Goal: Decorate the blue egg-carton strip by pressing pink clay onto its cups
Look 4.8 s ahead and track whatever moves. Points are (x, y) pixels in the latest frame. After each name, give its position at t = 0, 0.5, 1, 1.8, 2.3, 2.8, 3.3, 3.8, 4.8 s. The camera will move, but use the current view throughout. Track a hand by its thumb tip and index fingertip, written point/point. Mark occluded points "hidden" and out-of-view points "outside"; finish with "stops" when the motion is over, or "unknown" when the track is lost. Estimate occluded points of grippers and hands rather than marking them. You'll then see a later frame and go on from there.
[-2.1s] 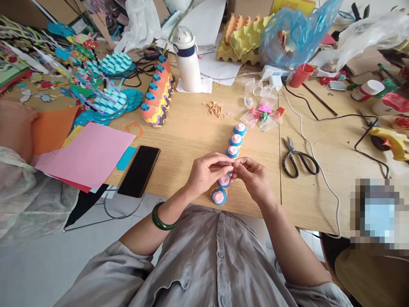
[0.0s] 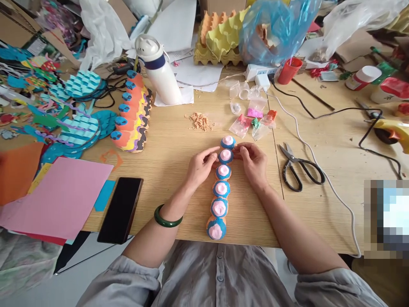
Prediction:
blue egg-carton strip with pink clay tops: (222, 186) (225, 186) (237, 186) (233, 193) (229, 188) (225, 184) (231, 190) (228, 192) (228, 194)
thin dark clay strand: (233, 149) (235, 150) hidden hidden (234, 157) (234, 153) (233, 148) (218, 149) hidden
left hand: (218, 153)/(221, 148) (222, 154)/(226, 149) (222, 154)/(225, 146) (225, 154)/(222, 163) unknown
right hand: (239, 144)/(238, 147) (243, 146)/(244, 144) (255, 145)/(255, 143) (245, 146)/(243, 145) (236, 153)/(236, 149) (237, 152)/(237, 147) (235, 149)/(234, 146) (222, 151)/(218, 151) (231, 154)/(232, 165)

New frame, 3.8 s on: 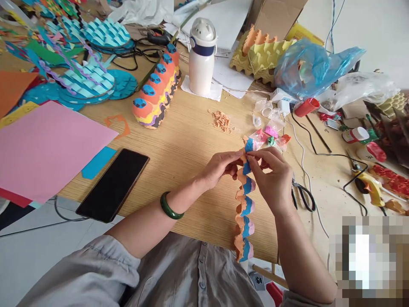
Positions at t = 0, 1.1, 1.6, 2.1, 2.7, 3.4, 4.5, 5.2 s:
left hand: (246, 150)/(245, 165) (249, 159)/(242, 169) (250, 163)/(245, 172) (250, 164)/(242, 171) (248, 159)/(247, 170) (250, 168)/(243, 171) (248, 165)/(243, 171) (246, 166)/(244, 170)
right hand: (250, 157)/(245, 156) (257, 163)/(249, 173) (260, 165)/(250, 172) (261, 165)/(248, 169) (262, 164)/(250, 168) (263, 164)/(251, 171) (256, 171)/(250, 172) (257, 165)/(250, 170)

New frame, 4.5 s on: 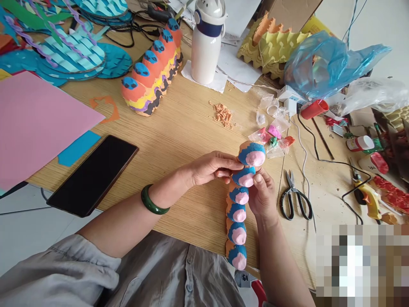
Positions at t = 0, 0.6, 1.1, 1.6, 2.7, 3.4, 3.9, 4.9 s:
blue egg-carton strip with pink clay tops: (239, 205) (240, 203) (237, 203) (245, 203) (242, 195) (245, 199) (244, 201) (243, 205)
left hand: (247, 166)/(241, 172) (245, 167)/(242, 170) (246, 166)/(241, 168) (248, 157)/(247, 167) (239, 171)/(252, 167) (249, 158)/(248, 166) (253, 168)/(245, 174) (249, 158)/(244, 175)
right hand: (256, 173)/(248, 173) (257, 166)/(249, 171) (247, 172)/(243, 171) (263, 164)/(248, 163) (263, 161)/(254, 169) (267, 161)/(253, 160) unknown

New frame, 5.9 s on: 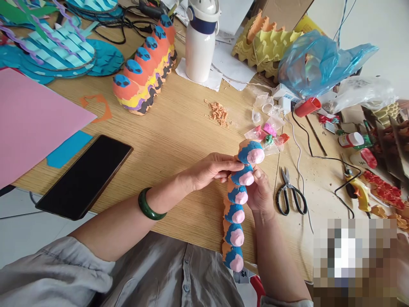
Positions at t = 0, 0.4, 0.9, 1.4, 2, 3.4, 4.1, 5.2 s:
blue egg-carton strip with pink clay tops: (237, 205) (240, 203) (239, 203) (241, 206) (239, 204) (239, 200) (243, 201) (225, 203)
left hand: (247, 165)/(236, 175) (245, 162)/(237, 173) (241, 158)/(239, 171) (244, 160)/(240, 171) (243, 160)/(238, 171) (250, 170)/(240, 175) (246, 166)/(238, 173) (236, 157)/(241, 150)
right hand: (255, 169)/(244, 170) (261, 164)/(246, 167) (258, 164)/(244, 168) (260, 164)/(242, 165) (259, 163)/(243, 164) (258, 158)/(247, 160) (261, 158)/(242, 158) (246, 168)/(241, 162)

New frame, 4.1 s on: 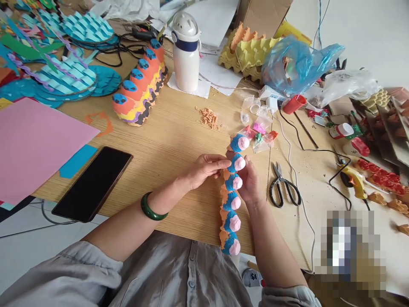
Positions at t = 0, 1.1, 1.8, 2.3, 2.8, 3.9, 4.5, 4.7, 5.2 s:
blue egg-carton strip with pink clay tops: (231, 193) (215, 196) (215, 196) (215, 196) (215, 196) (220, 199) (220, 201) (220, 201) (217, 199)
left hand: (232, 162)/(228, 170) (223, 155)/(228, 148) (232, 162)/(235, 155) (232, 163)/(234, 159) (222, 152)/(224, 152) (225, 158)/(224, 164) (224, 161)/(229, 165) (224, 161)/(227, 165) (224, 160)/(227, 161)
right hand: (247, 154)/(231, 157) (234, 165)/(230, 160) (228, 168)/(232, 158) (230, 163)/(231, 162) (250, 158)/(246, 161) (245, 160)/(240, 160) (239, 163)/(235, 166) (236, 163)/(235, 166) (234, 163)/(233, 165)

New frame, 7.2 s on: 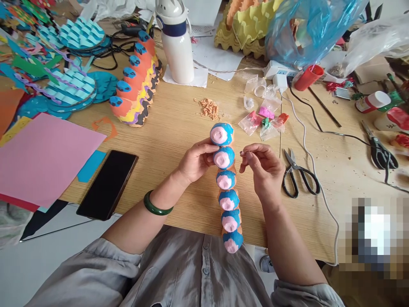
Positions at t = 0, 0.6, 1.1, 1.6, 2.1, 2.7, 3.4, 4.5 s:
blue egg-carton strip with pink clay tops: (228, 189) (230, 195) (228, 190) (226, 192) (227, 192) (227, 192) (228, 196) (223, 203)
left hand: (220, 146)/(218, 148) (226, 154)/(228, 152) (218, 146)/(223, 143) (219, 148)/(225, 146) (221, 148)/(228, 146) (218, 147)/(224, 145) (221, 151)/(224, 150) (226, 160)/(229, 156)
right hand: (244, 152)/(245, 150) (238, 154)/(237, 156) (249, 155)/(244, 152) (237, 157)/(236, 151) (254, 149)/(247, 154) (247, 154)/(244, 145) (243, 152)/(238, 159) (238, 162)/(240, 168)

